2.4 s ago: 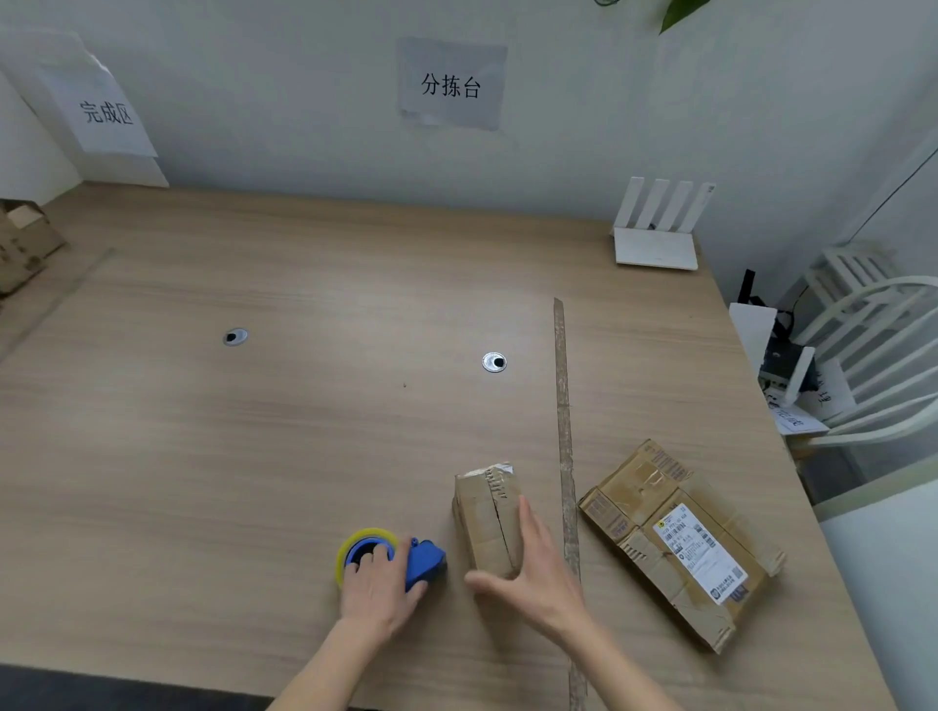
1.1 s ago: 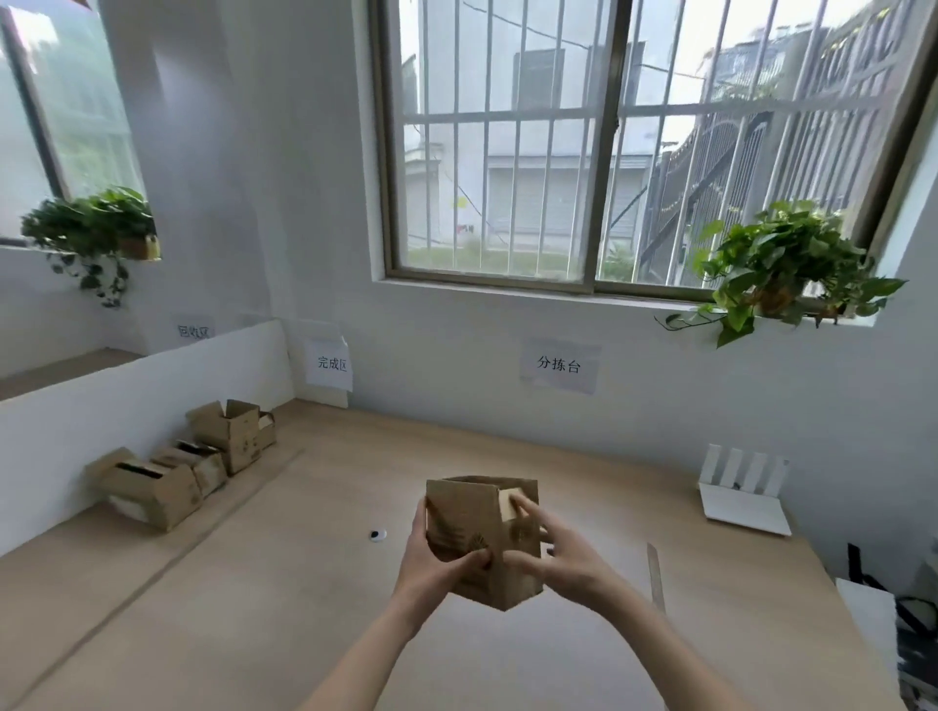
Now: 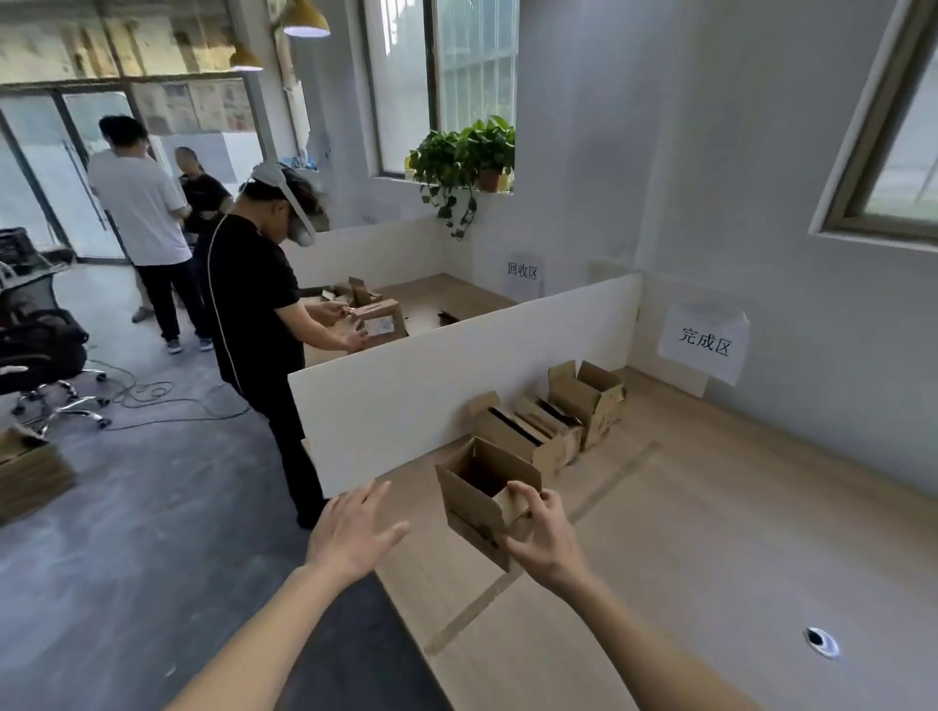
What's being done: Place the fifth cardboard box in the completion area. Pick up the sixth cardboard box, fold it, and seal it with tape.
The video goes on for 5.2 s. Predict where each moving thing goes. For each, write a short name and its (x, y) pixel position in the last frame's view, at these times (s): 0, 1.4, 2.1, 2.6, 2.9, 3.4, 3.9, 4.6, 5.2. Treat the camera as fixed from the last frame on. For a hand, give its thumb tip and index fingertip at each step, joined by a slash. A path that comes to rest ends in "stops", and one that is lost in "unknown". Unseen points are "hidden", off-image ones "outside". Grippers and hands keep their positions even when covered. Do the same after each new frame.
small brown cardboard box: (488, 498) (462, 424) hidden hidden hidden hidden hidden hidden hidden
left hand: (407, 515)/(384, 473) (472, 448)/(475, 424) outside unknown
right hand: (494, 535)/(509, 485) (508, 463)/(532, 436) unknown

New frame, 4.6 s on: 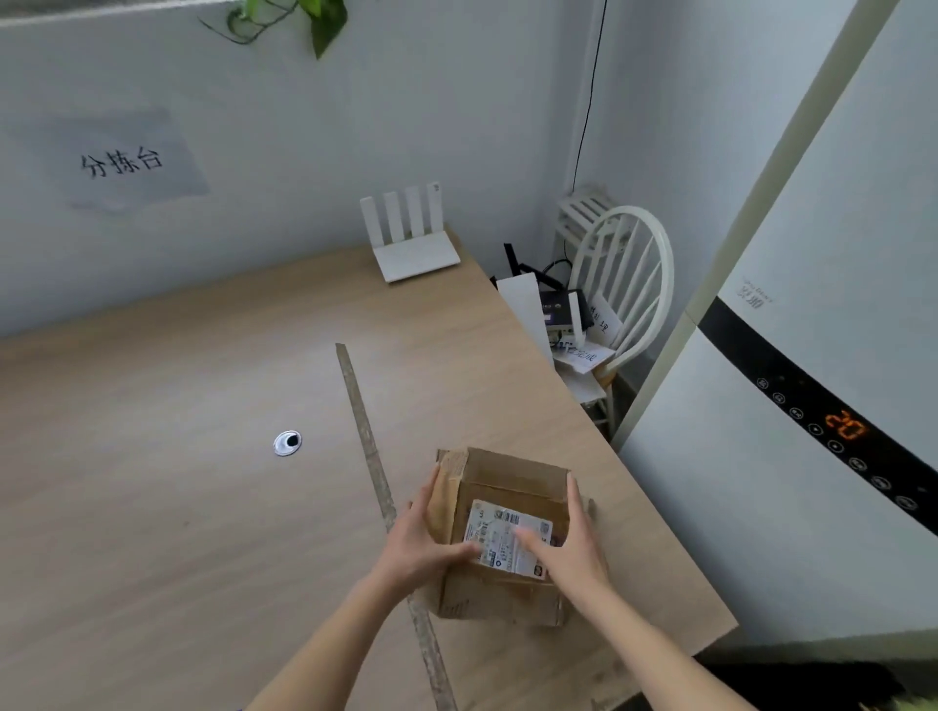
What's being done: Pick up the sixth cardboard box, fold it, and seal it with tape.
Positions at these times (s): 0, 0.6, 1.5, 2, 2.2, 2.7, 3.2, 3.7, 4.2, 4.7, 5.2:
cardboard box with white shipping label: (506, 537) outside outside outside outside outside outside outside outside outside outside
left hand: (487, 548)/(439, 465) outside/(327, 705) outside outside outside outside outside outside/(337, 689) (364, 706)/(338, 679) outside/(331, 681) outside
right hand: (511, 527)/(569, 468) outside outside/(368, 690) outside/(369, 691) outside/(370, 682) outside/(348, 708) outside (451, 674)/(446, 678) (431, 685)/(428, 678) (385, 707)/(406, 700) outside/(384, 677)

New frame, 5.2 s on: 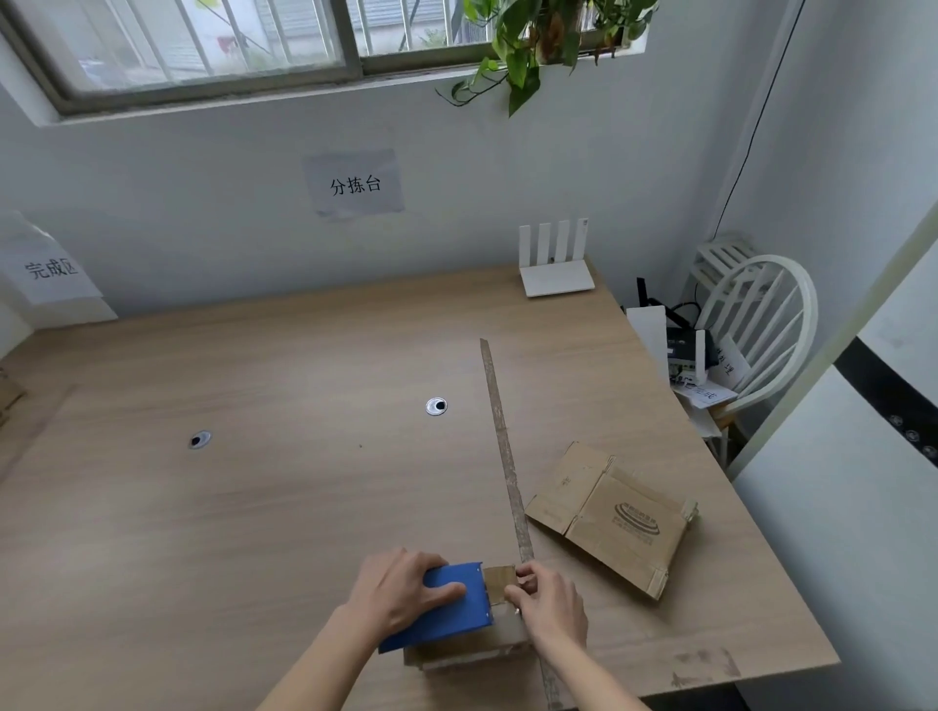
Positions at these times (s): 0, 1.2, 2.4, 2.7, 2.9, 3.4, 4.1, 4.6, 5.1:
cardboard box with white shipping label: (472, 622) (446, 615) (433, 614) (436, 608) (442, 605) (424, 600) (429, 613) stops
blue tape dispenser with yellow roll: (435, 604) (317, 619) (328, 628) (319, 624) (310, 614) (311, 626) (307, 580) (305, 573) (329, 584)
left hand: (464, 578)/(447, 565) (350, 589)/(338, 583) (358, 606)/(347, 596) (347, 602)/(344, 586) (334, 625)/(338, 585) (343, 638)/(338, 583) (324, 585)/(329, 548) (329, 571)/(332, 536) (351, 570)/(360, 536)
right hand: (507, 585)/(515, 568) (491, 645)/(481, 570) (404, 651)/(379, 591) (402, 645)/(383, 593) (394, 616)/(404, 565) (430, 610)/(432, 559) (359, 547)/(359, 526) (377, 534)/(366, 546) (397, 550)/(394, 548)

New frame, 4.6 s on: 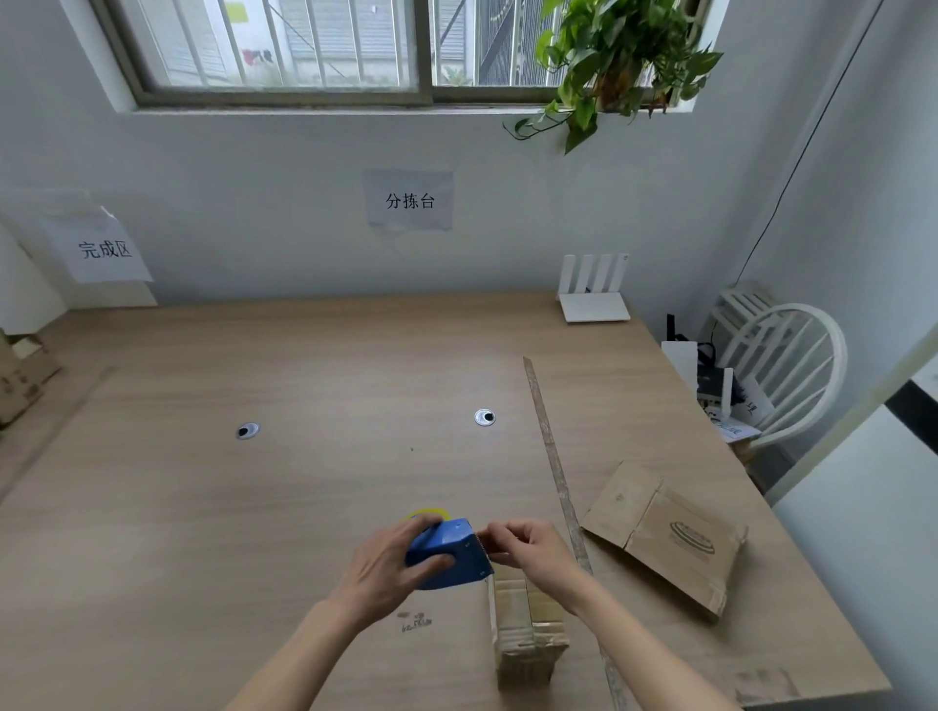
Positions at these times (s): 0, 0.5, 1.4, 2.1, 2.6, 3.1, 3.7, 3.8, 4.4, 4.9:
cardboard box with white shipping label: (526, 616) (526, 616) (526, 616) (512, 584) (523, 594) (523, 601) (518, 590) (519, 582) (534, 591) (524, 558)
blue tape dispenser with yellow roll: (443, 553) (464, 565) (444, 633) (439, 640) (439, 648) (442, 653) (417, 633) (406, 630) (385, 629) (385, 629)
left hand: (449, 557)/(444, 525) (471, 557)/(467, 527) (472, 612)/(452, 598) (464, 616)/(449, 597) (466, 629)/(441, 615) (468, 635)/(445, 620) (448, 618)/(431, 598) (437, 626)/(421, 600) (505, 634)/(501, 538) (533, 614)/(515, 557)
right hand: (489, 525)/(474, 537) (502, 543)/(499, 541) (569, 630)/(568, 624) (488, 627)/(559, 563) (497, 642)/(574, 575) (496, 647)/(574, 579) (486, 639)/(572, 570) (494, 634)/(569, 562) (595, 584)/(532, 530) (538, 573)/(533, 533)

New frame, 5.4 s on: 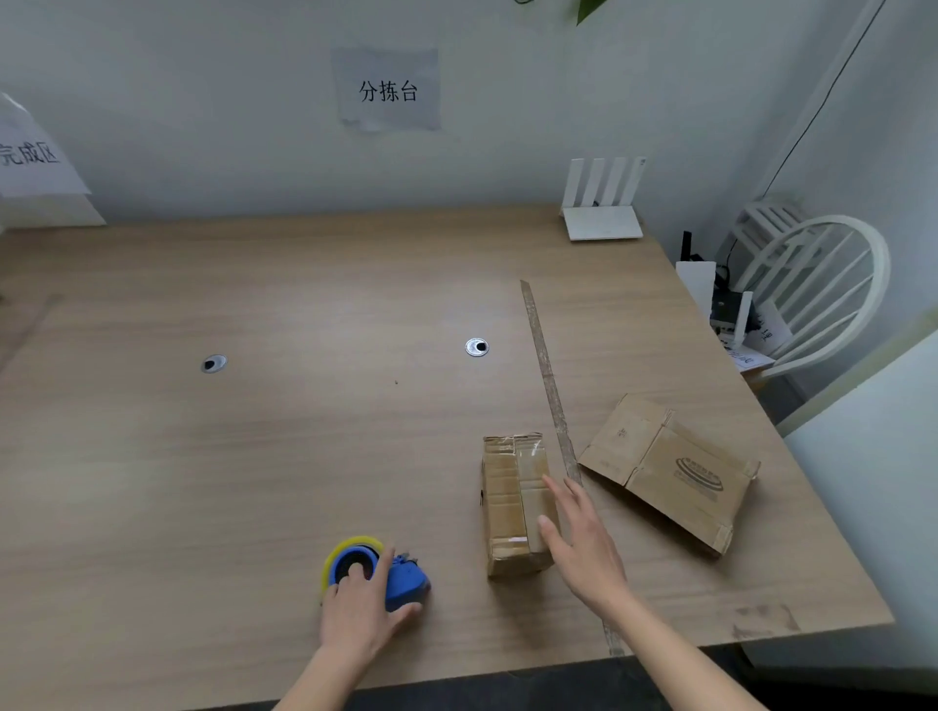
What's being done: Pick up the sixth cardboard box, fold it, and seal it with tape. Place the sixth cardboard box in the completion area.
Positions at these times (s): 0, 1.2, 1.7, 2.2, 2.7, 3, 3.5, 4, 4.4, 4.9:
cardboard box with white shipping label: (517, 503) (520, 510) (520, 510) (520, 510) (514, 492) (510, 493) (515, 497) (510, 499) (505, 499) (501, 413)
blue tape dispenser with yellow roll: (374, 576) (374, 479) (423, 542) (439, 540) (446, 542) (433, 545) (417, 555) (417, 548) (378, 535) (369, 534)
left hand: (420, 589)/(387, 534) (425, 468)/(419, 410) (467, 525)/(454, 500) (478, 530)/(458, 512) (481, 528)/(463, 505) (469, 534)/(455, 505) (459, 541)/(430, 534) (452, 542)/(431, 523) (436, 529)/(415, 498) (489, 460)/(473, 397)
right hand: (540, 516)/(543, 473) (455, 435)/(446, 437) (578, 518)/(576, 526) (560, 524)/(561, 515) (496, 522)/(544, 478) (483, 532)/(540, 478) (497, 530)/(549, 476) (494, 553)/(542, 483) (509, 509)/(533, 488) (506, 424)/(517, 406)

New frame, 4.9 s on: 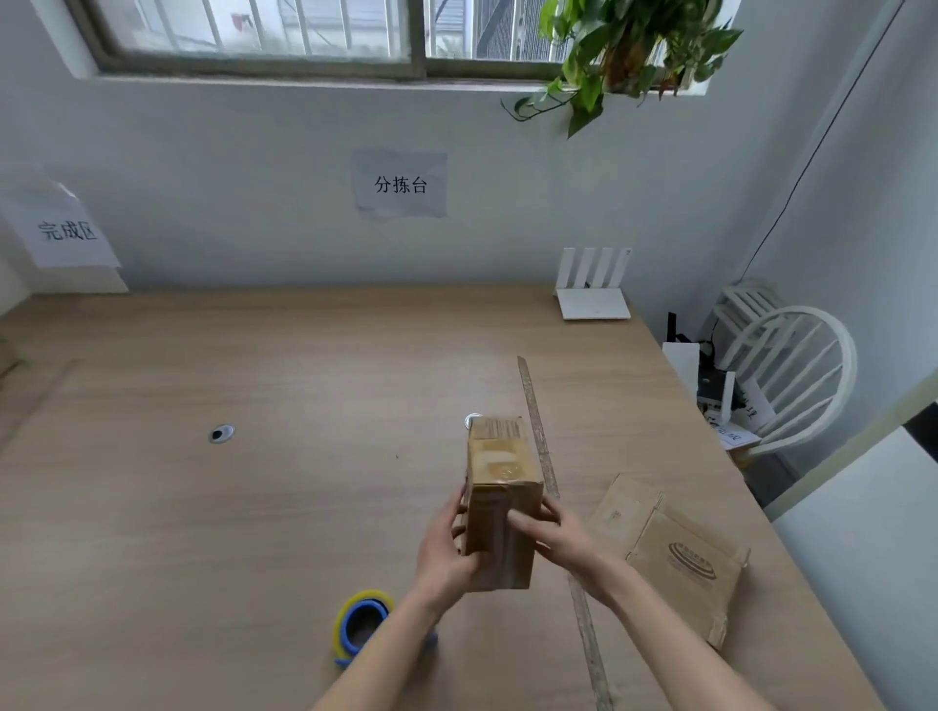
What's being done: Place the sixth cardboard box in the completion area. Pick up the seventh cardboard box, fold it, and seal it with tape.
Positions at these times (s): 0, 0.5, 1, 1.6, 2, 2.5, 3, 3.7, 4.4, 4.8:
cardboard box with white shipping label: (501, 504) (438, 370) (67, 463) outside outside outside outside outside hidden hidden
left hand: (489, 552)/(474, 488) (427, 385)/(370, 362) (51, 475)/outside outside outside outside outside outside outside outside/(430, 560)
right hand: (506, 519)/(516, 497) (479, 387)/(478, 373) (116, 464)/(112, 358) outside outside outside outside outside outside outside

